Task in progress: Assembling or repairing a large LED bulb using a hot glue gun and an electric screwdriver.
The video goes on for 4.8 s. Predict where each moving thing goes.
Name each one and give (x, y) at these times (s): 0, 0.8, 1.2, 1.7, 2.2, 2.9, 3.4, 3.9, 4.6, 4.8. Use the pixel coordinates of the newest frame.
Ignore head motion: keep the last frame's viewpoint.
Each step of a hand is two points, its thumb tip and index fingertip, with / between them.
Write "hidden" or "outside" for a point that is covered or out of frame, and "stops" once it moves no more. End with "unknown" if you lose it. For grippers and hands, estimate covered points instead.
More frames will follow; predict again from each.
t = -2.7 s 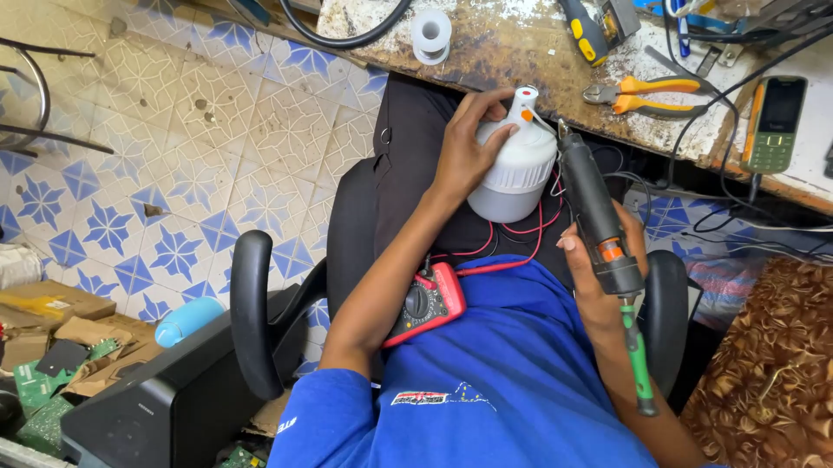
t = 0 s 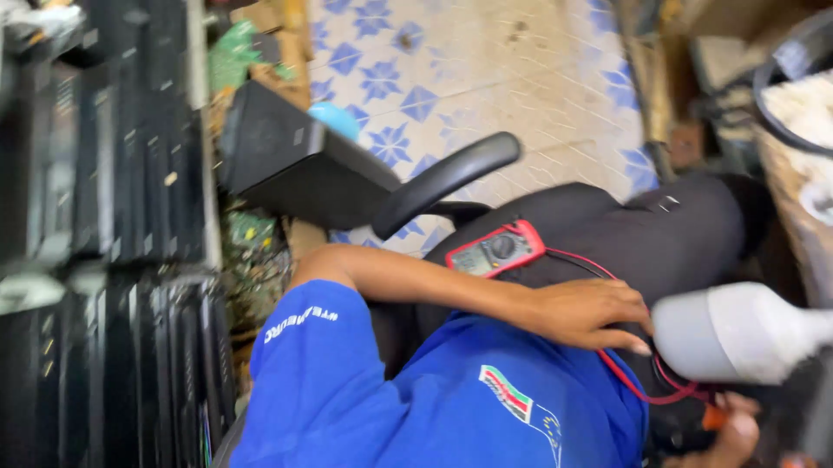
black hot glue gun: hidden (826, 412) outside (828, 438) outside outside outside stops
left hand: (638, 346)/(649, 331) (821, 405)/(821, 423) outside (802, 450)/(822, 456) outside outside outside outside outside outside
right hand: (740, 421)/(736, 395) outside outside outside outside outside outside outside outside outside

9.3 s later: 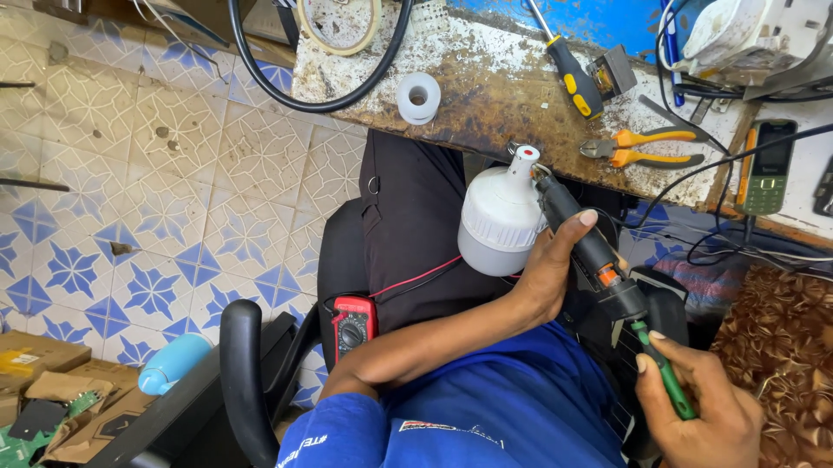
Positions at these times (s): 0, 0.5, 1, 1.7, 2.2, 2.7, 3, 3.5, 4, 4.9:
black hot glue gun: (586, 246) (588, 248) (636, 249) (744, 324) (809, 395) (774, 372) (770, 374) (772, 371) (778, 375) (797, 398)
green and black screwdriver: (664, 372) (667, 375) (672, 380) (722, 465) outside outside outside outside outside hidden
white charging cable: hidden hidden hidden hidden hidden hidden (598, 244) (606, 314) (634, 298) (538, 348)
left hand: (593, 215)/(592, 235) (597, 215)/(598, 240) (664, 230)/(646, 244) (788, 362)/(736, 343) outside/(780, 405) (826, 419)/(777, 406) (820, 418)/(770, 405) (819, 409)/(791, 411) (826, 411)/(788, 403) outside/(806, 449)
right hand: (642, 363)/(658, 339) (646, 362)/(660, 340) (660, 370)/(686, 359) (535, 261)/(538, 236) (557, 209)/(554, 191) (545, 205)/(541, 180) (567, 211)/(560, 202) (544, 272)/(541, 271) (568, 272)/(559, 262) (516, 302)/(483, 272)

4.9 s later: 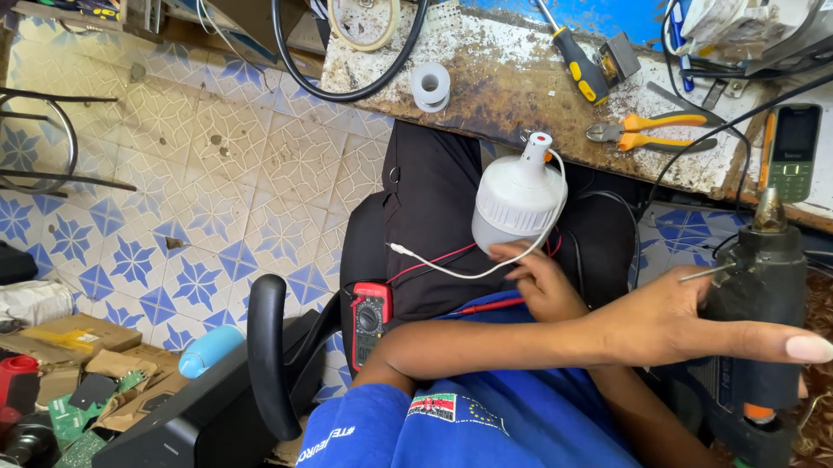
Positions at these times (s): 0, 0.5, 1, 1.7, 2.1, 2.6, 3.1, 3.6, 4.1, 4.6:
black hot glue gun: (763, 320) (750, 322) (743, 316) (730, 311) (713, 303) (653, 276) (637, 264) (679, 287) (635, 256) (620, 243)
green and black screwdriver: hidden hidden outside (721, 467) (716, 463) (682, 445) (730, 416) (737, 447) (713, 406) (700, 381)
white charging cable: (508, 264) (510, 238) stops
left hand: (796, 348)/(777, 374) (794, 347)/(776, 368) (788, 339)/(780, 360) (770, 334)/(761, 358) (752, 324)/(743, 348) (675, 255)/(683, 282) (632, 218)/(658, 253) (644, 318)/(642, 292) (552, 173)/(530, 138) (541, 167)/(530, 138)
right hand: (522, 278)/(491, 249) (549, 228)/(572, 181) (538, 232)/(543, 162) (509, 234)/(580, 194) (522, 239)/(578, 203) (621, 338)/(631, 319) (607, 345)/(653, 290) (622, 307)/(631, 292) (597, 282)/(604, 268) (593, 272)/(585, 264)

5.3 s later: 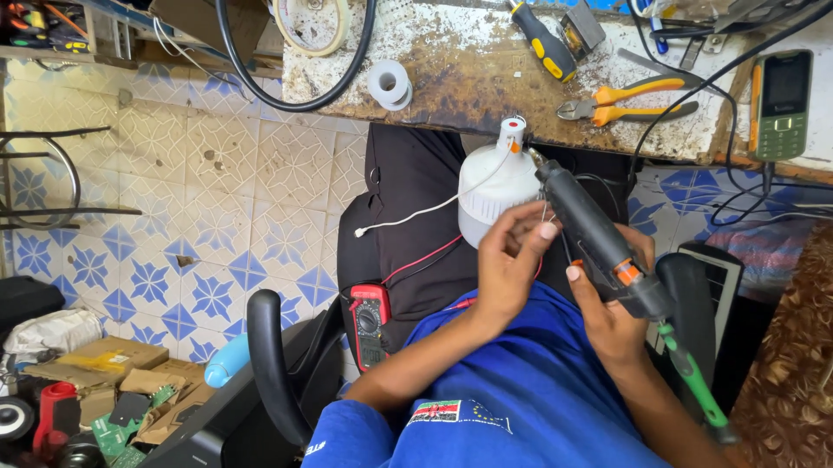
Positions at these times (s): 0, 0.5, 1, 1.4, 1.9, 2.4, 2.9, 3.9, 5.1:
black hot glue gun: (600, 239) (584, 224) (576, 219) (586, 227) (567, 216) (559, 216) (557, 212) (561, 205) (561, 202)
green and black screwdriver: (694, 381) (685, 355) (678, 345) (685, 350) (656, 345) (643, 340) (638, 330) (640, 318) (648, 310)
left hand: (550, 226)/(545, 202) (570, 202)/(586, 208) (562, 200)/(579, 185) (551, 178)/(595, 194) (551, 164)/(567, 188) (547, 164)/(562, 187) (547, 161)/(563, 185) (547, 156)/(565, 178) (544, 153)/(563, 175)
right hand: (575, 263)/(599, 236) (604, 343)/(666, 274) (668, 345)/(675, 317) (679, 343)/(691, 320) (632, 337)/(653, 317) (619, 321)/(637, 312) (619, 305)/(627, 307) (624, 297)/(630, 297) (631, 292)/(639, 290)

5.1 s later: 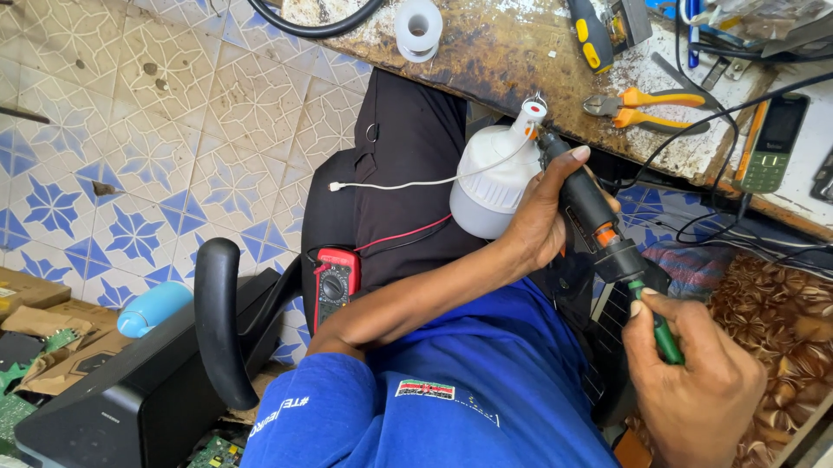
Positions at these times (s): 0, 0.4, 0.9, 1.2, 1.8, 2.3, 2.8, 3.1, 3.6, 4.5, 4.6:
green and black screwdriver: (659, 326) (660, 326) (663, 322) (664, 322) (666, 319) (666, 318) (664, 315) (668, 315) (680, 315) (693, 302) (695, 302)
left hand: (585, 150)/(593, 176) (584, 150)/(594, 177) (585, 148)/(595, 172) (585, 149)/(593, 173) (585, 147)/(590, 173) (583, 148)/(588, 173) (583, 147)/(587, 170) (582, 147)/(585, 169) (583, 142)/(578, 166) (578, 137)/(588, 142) (580, 138)/(588, 144)
right hand: (644, 306)/(653, 305) (647, 305)/(653, 303) (648, 303)/(657, 302) (651, 303)/(657, 299) (655, 301)/(660, 295) (653, 299)/(659, 296) (653, 298)/(660, 292) (655, 299)/(660, 292) (665, 298)/(673, 285) (676, 284)/(685, 272) (679, 284)/(686, 273)

